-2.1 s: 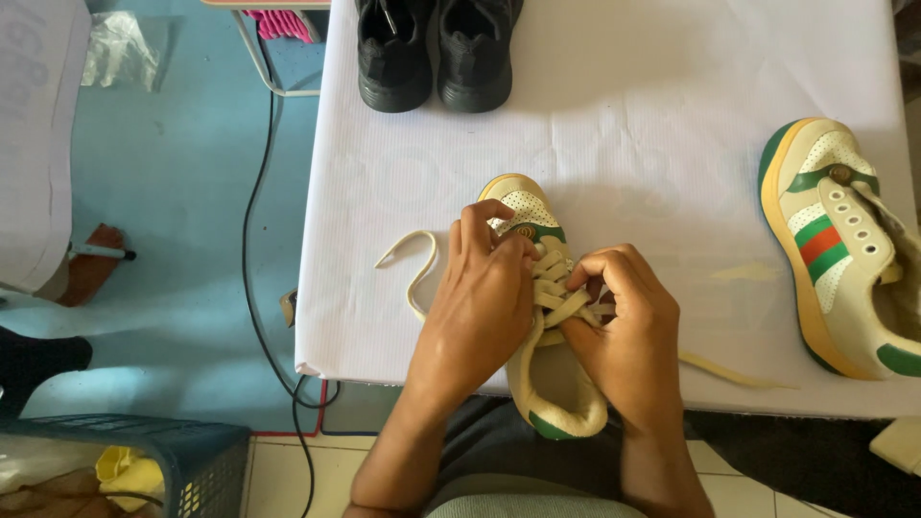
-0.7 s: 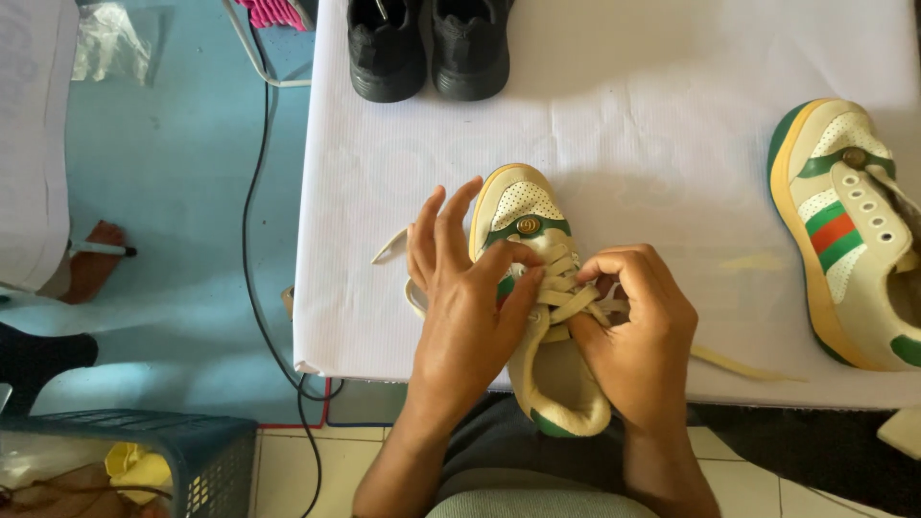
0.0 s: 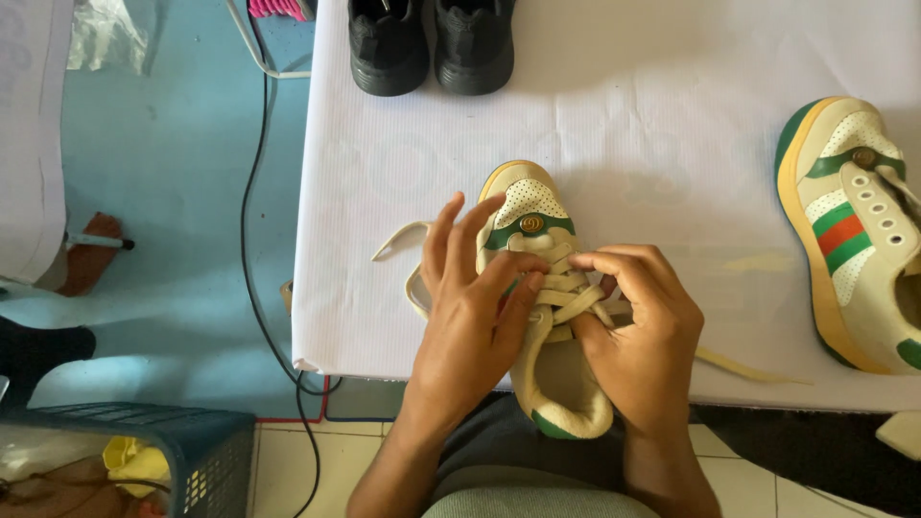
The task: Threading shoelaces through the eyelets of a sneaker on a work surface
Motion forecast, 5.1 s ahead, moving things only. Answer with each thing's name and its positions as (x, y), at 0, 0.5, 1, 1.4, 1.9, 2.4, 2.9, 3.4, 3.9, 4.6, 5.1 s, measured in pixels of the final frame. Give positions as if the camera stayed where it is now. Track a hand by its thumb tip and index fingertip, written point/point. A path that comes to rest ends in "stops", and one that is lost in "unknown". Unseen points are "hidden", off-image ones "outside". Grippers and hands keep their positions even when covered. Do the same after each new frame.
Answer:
cream flat shoelace: (561, 283) (555, 283) (548, 280) (543, 281) (545, 279) (551, 278) (553, 278) (543, 279) stops
left hand: (532, 274)/(540, 268) (529, 300)/(516, 293) (510, 338)/(488, 287) (523, 319)/(498, 292) (533, 330)/(534, 303) (531, 327)/(550, 325) (533, 329)/(536, 335) (539, 345)/(522, 294) (498, 335)/(500, 307) (512, 311)/(495, 308) (505, 293)/(505, 277)
right hand: (592, 301)/(573, 259) (564, 290)/(579, 269) (595, 292)/(597, 279) (587, 306)/(581, 270) (588, 321)/(578, 269) (596, 328)/(583, 274) (594, 324)/(581, 273) (574, 311)/(574, 269) (594, 308)/(586, 291) (585, 293)/(571, 280) (604, 276)/(597, 256)

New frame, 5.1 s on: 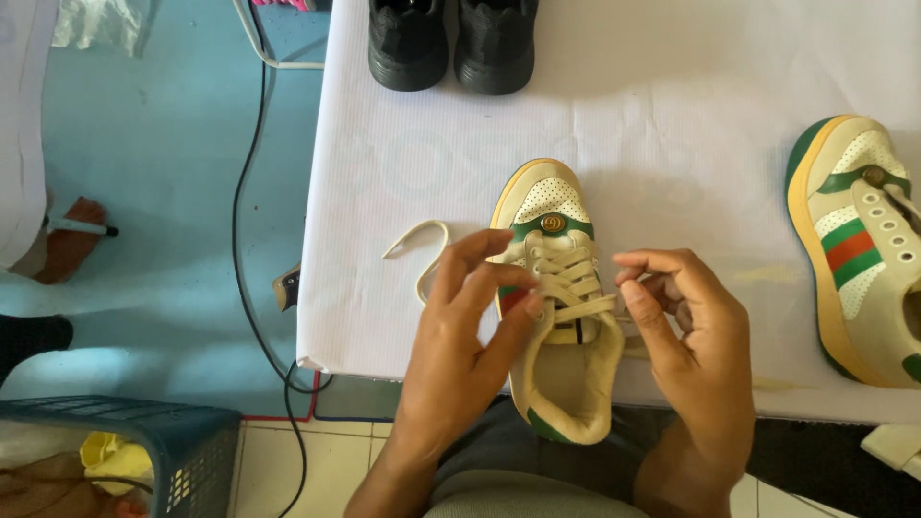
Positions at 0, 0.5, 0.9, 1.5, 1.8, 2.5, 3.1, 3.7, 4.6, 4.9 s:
left hand: (534, 299)/(533, 282) (542, 292)/(546, 294) (540, 274)/(555, 265) (531, 289)/(542, 288) (530, 276)/(533, 283) (526, 272)/(544, 265) (515, 287)/(517, 279) (517, 313)/(507, 323) (520, 268)/(526, 255) (537, 271)/(552, 264)
right hand: (629, 284)/(620, 264) (592, 294)/(590, 293) (603, 284)/(586, 281) (594, 283)/(592, 286) (604, 283)/(597, 286) (588, 274)/(578, 271) (644, 264)/(641, 259) (632, 305)/(639, 331) (606, 272)/(596, 251) (593, 274)/(578, 262)

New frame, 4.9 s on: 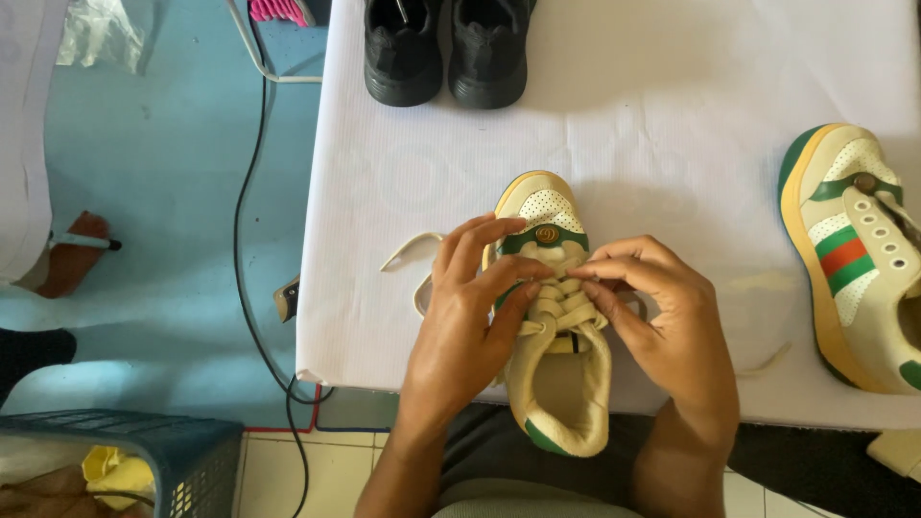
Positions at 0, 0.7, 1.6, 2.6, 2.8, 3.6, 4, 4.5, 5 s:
left hand: (531, 282)/(546, 274) (522, 294)/(524, 281) (521, 294)/(529, 297) (550, 327)/(546, 314) (553, 324)/(540, 321) (504, 304)/(511, 309) (530, 335)/(510, 335) (499, 329)/(498, 312) (542, 280)/(555, 273)
right hand: (587, 283)/(572, 271) (596, 297)/(594, 274) (597, 289)/(593, 288) (590, 315)/(600, 316) (589, 320)/(598, 324) (613, 306)/(604, 309) (598, 327)/(601, 336) (636, 314)/(621, 312) (579, 282)/(565, 263)

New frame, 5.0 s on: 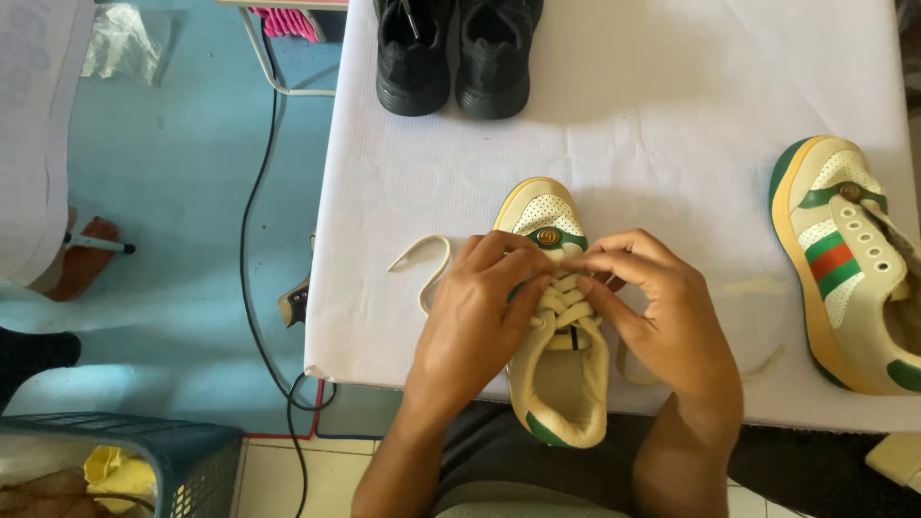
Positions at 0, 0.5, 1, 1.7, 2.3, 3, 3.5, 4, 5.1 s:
left hand: (544, 276)/(556, 271) (532, 279)/(535, 274) (530, 332)/(529, 291) (530, 334)/(536, 302) (570, 314)/(568, 312) (564, 316)/(578, 295) (564, 311)/(563, 312) (550, 297)/(552, 277) (540, 283)/(540, 294)
right hand: (578, 280)/(565, 262) (604, 276)/(598, 249) (602, 318)/(598, 289) (605, 311)/(590, 287) (603, 310)/(589, 284) (608, 311)/(589, 286) (605, 315)/(589, 282) (593, 321)/(583, 284) (591, 319)/(583, 285)

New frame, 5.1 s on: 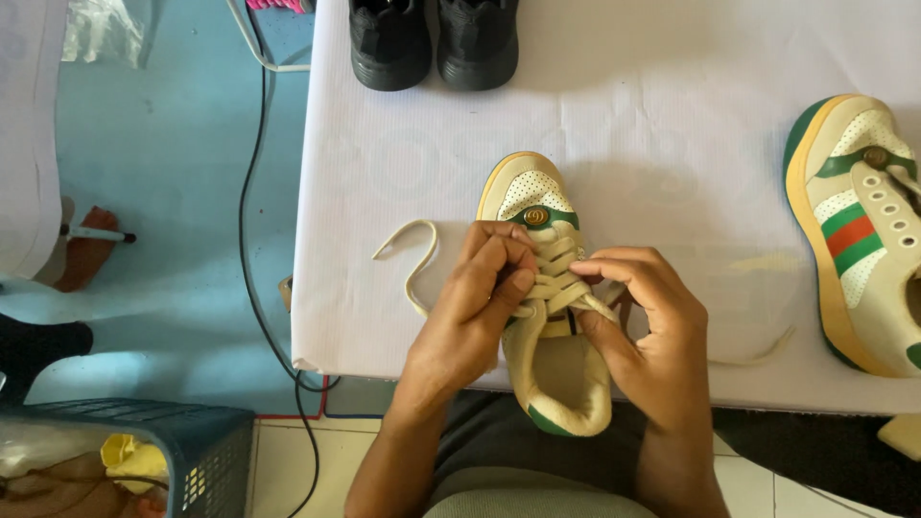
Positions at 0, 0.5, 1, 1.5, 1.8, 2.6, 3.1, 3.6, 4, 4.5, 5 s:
left hand: (527, 269)/(527, 281) (529, 273)/(532, 284) (530, 276)/(533, 283) (528, 275)/(530, 280) (535, 277)/(535, 274) (522, 264)/(530, 249) (518, 288)/(536, 262) (514, 254)/(521, 262) (509, 245)/(521, 218) (520, 238)/(526, 247) (499, 276)/(501, 276)
right hand: (584, 304)/(574, 270) (552, 316)/(565, 281) (577, 274)/(576, 275) (578, 293)/(569, 279) (576, 277)/(574, 277) (608, 243)/(589, 241) (566, 261)/(561, 253) (582, 253)/(575, 265) (587, 242)/(578, 220) (571, 247)/(575, 247) (616, 282)/(616, 251)

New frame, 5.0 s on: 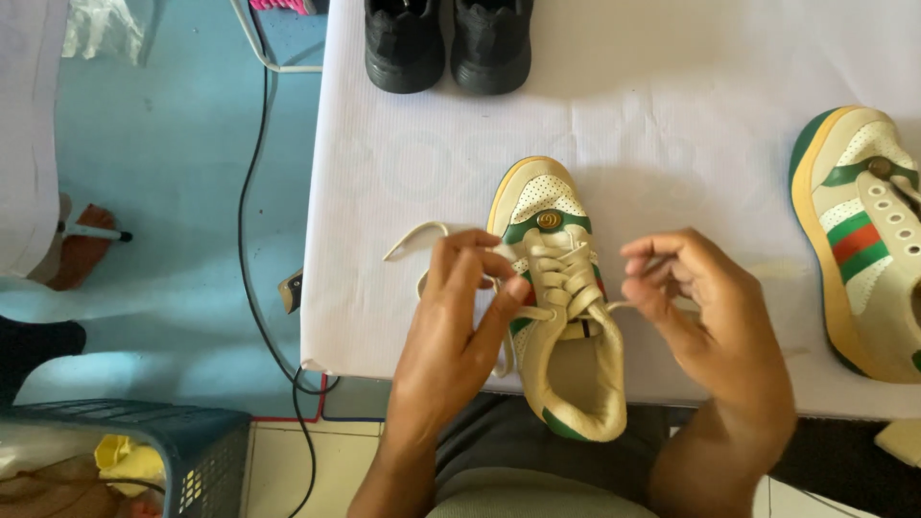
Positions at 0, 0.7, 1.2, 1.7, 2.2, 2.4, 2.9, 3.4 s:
left hand: (515, 281)/(515, 282) (562, 336)/(533, 250) (538, 327)/(526, 312) (538, 319)/(557, 251) (540, 325)/(572, 223) (536, 319)/(557, 243) (539, 324)/(521, 228) (536, 320)/(522, 230)
right hand: (629, 288)/(628, 258) (590, 330)/(605, 240) (620, 319)/(612, 231) (636, 319)/(587, 242) (634, 315)/(599, 231) (636, 321)/(589, 231) (587, 338)/(600, 324) (589, 337)/(582, 326)

